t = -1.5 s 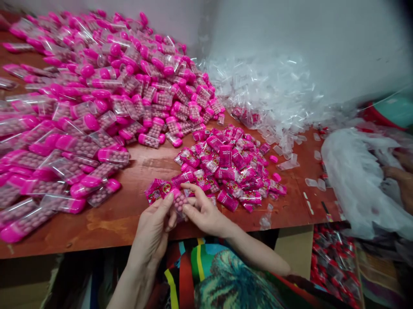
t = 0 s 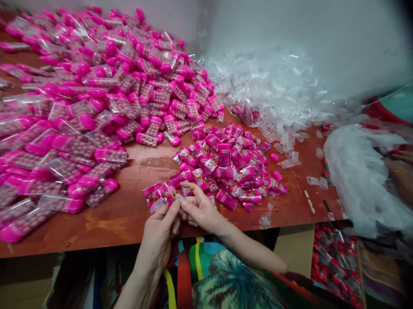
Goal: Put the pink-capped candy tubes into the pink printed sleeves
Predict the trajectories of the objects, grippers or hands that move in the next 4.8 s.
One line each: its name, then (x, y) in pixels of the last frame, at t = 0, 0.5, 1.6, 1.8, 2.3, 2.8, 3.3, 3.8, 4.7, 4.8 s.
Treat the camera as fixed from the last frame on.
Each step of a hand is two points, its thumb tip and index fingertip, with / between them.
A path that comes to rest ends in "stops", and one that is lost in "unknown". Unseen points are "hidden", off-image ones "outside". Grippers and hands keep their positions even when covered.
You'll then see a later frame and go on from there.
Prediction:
pink-capped candy tube: (179, 200) (178, 200) (171, 196) (204, 156) hidden hidden hidden hidden hidden hidden
pink printed sleeve: (170, 192) (170, 194) (166, 195) (202, 154) hidden hidden hidden hidden hidden hidden
pink printed sleeve: hidden hidden hidden (177, 211) (178, 209) (169, 232) (164, 214) (139, 212) (82, 208) (71, 212)
left hand: (182, 201)/(180, 216) (181, 197)/(180, 215) (170, 198)/(173, 204) (175, 206)/(177, 201) (166, 228)/(165, 241) (176, 238)/(177, 256) (170, 220)/(168, 235) unknown
right hand: (180, 203)/(179, 186) (183, 202)/(181, 193) (176, 199)/(176, 192) (198, 170)/(205, 153) (177, 243)/(179, 211) (179, 246)/(177, 239) (174, 208)/(170, 197) (175, 178)/(171, 161) (104, 186)/(92, 180) (101, 180)/(86, 173)

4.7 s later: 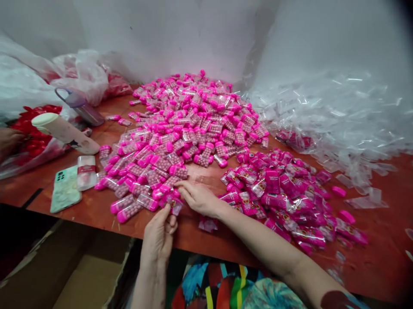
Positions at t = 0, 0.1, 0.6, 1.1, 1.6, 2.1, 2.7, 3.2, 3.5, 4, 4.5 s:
pink-capped candy tube: (179, 172) (177, 172) (196, 181) (216, 200) (230, 198) (224, 203) (221, 203) (221, 204) (222, 203) (275, 181) hidden
pink printed sleeve: (173, 204) (166, 206) (172, 202) (200, 191) (212, 188) (218, 189) (214, 191) (218, 197) (222, 199) (276, 181) hidden
left hand: (177, 204)/(173, 210) (169, 206)/(163, 214) (175, 204)/(171, 206) (201, 192)/(199, 196) (213, 188)/(211, 194) (221, 192)/(220, 200) (225, 197)/(224, 210) (229, 203)/(228, 219) (228, 201)/(228, 217) (195, 205)/(198, 207) (210, 218)/(207, 221)
right hand: (180, 192)/(173, 185) (177, 187)/(168, 180) (191, 188)/(188, 187) (225, 200)/(218, 190) (238, 202)/(236, 190) (234, 208)/(233, 195) (229, 204)/(225, 196) (230, 206)/(224, 196) (233, 208)/(228, 200) (267, 196)/(275, 179) (220, 226)/(213, 218)

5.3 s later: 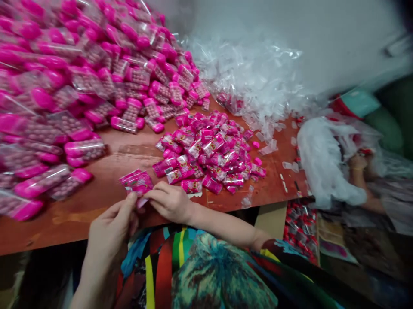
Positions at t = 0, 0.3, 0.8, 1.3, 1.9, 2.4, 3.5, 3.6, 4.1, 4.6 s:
pink-capped candy tube: (85, 149) (85, 149) (85, 149) (85, 149) (85, 149) (83, 150) (146, 179) (147, 181) (160, 173) (171, 162)
pink printed sleeve: (142, 186) (142, 189) (142, 184) (122, 189) (43, 207) (56, 189) (116, 166) (123, 166) (120, 166) (139, 175)
left hand: (138, 196)/(138, 212) (140, 196)/(137, 209) (142, 188)/(148, 190) (120, 189)/(125, 203) (50, 204)/(57, 217) (66, 190)/(64, 201) (129, 171)/(129, 185) (135, 170)/(136, 184) (135, 170)/(143, 177) (152, 180)/(151, 204)
right hand: (150, 200)/(143, 198) (164, 199)/(156, 193) (153, 184)/(154, 189) (132, 184)/(138, 191) (67, 180)/(80, 182) (86, 154)/(84, 152) (146, 180)/(146, 173) (147, 181)/(146, 172) (161, 170)/(157, 174) (157, 167)/(159, 169)

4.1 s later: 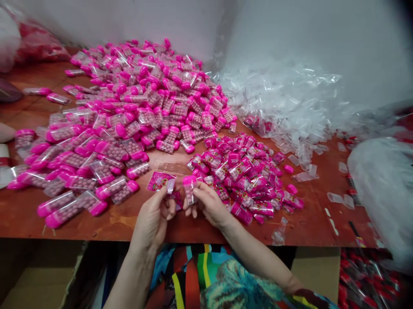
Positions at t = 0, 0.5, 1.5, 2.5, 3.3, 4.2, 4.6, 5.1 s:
pink-capped candy tube: (190, 190) (200, 181) (188, 196) (188, 200) (186, 200) hidden hidden hidden
pink printed sleeve: (161, 182) (174, 191) (171, 191) (170, 190) (180, 195) hidden hidden hidden
pink printed sleeve: hidden hidden hidden hidden (165, 197) (169, 200) (169, 200) (173, 202)
left hand: (171, 186)/(176, 193) (183, 197)/(180, 218) (173, 189)/(171, 202) (185, 199)/(176, 214) (189, 205)/(189, 217) (157, 204)/(162, 206) (162, 204)/(167, 213) (170, 204)/(171, 219)
right hand: (192, 188)/(187, 191) (189, 186)/(190, 187) (186, 201)/(186, 185) (185, 214)/(186, 186) (189, 206)/(184, 188) (180, 213)/(175, 199) (182, 206)/(177, 201) (182, 205)/(179, 205)

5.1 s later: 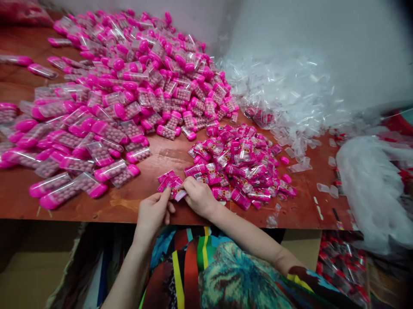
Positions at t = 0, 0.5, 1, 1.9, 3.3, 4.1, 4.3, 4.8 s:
pink-capped candy tube: (138, 154) (138, 154) (138, 154) (143, 159) (188, 181) (183, 181) (181, 182) (185, 186)
pink printed sleeve: (176, 187) (180, 181) (174, 182) (122, 185) (171, 167) (167, 171) (166, 169) (169, 171)
left hand: (173, 188)/(174, 203) (174, 185)/(180, 202) (180, 185)/(177, 202) (125, 187)/(118, 197) (183, 175)/(180, 184) (178, 175)/(181, 193) (180, 176)/(182, 195) (182, 177)/(184, 191)
right hand: (184, 191)/(180, 190) (196, 189)/(187, 178) (180, 182)/(176, 173) (141, 165)/(141, 158) (181, 190)/(182, 169) (188, 184)/(183, 173) (184, 190)/(183, 173) (185, 193)/(183, 175)

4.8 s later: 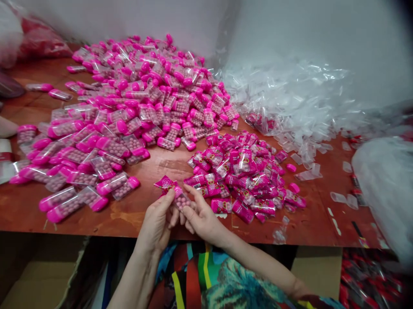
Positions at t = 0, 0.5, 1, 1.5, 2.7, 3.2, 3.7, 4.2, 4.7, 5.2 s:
pink-capped candy tube: (182, 199) (184, 199) (183, 204) (186, 201) (183, 206) (182, 205) (224, 178) hidden hidden hidden
pink printed sleeve: (166, 185) (168, 186) (171, 190) (178, 193) (180, 203) (180, 202) (225, 175) hidden hidden hidden
pink printed sleeve: hidden hidden hidden hidden (168, 191) (168, 191) (168, 191) (171, 199) (171, 200) (172, 203)
left hand: (179, 189)/(181, 204) (177, 191)/(182, 208) (179, 193)/(184, 203) (187, 197)/(186, 213) (190, 211)/(177, 193) (189, 210)/(176, 193) (164, 211)/(163, 205) (169, 204)/(158, 195) (169, 204)/(170, 216) (176, 205)/(177, 218)
right hand: (182, 207)/(181, 187) (182, 209)/(183, 184) (183, 212)/(184, 187) (188, 209)/(187, 188) (190, 218)/(183, 200) (192, 215)/(182, 202) (224, 185)/(205, 185) (182, 205)/(175, 198) (181, 206)/(178, 203) (190, 208)/(179, 200)

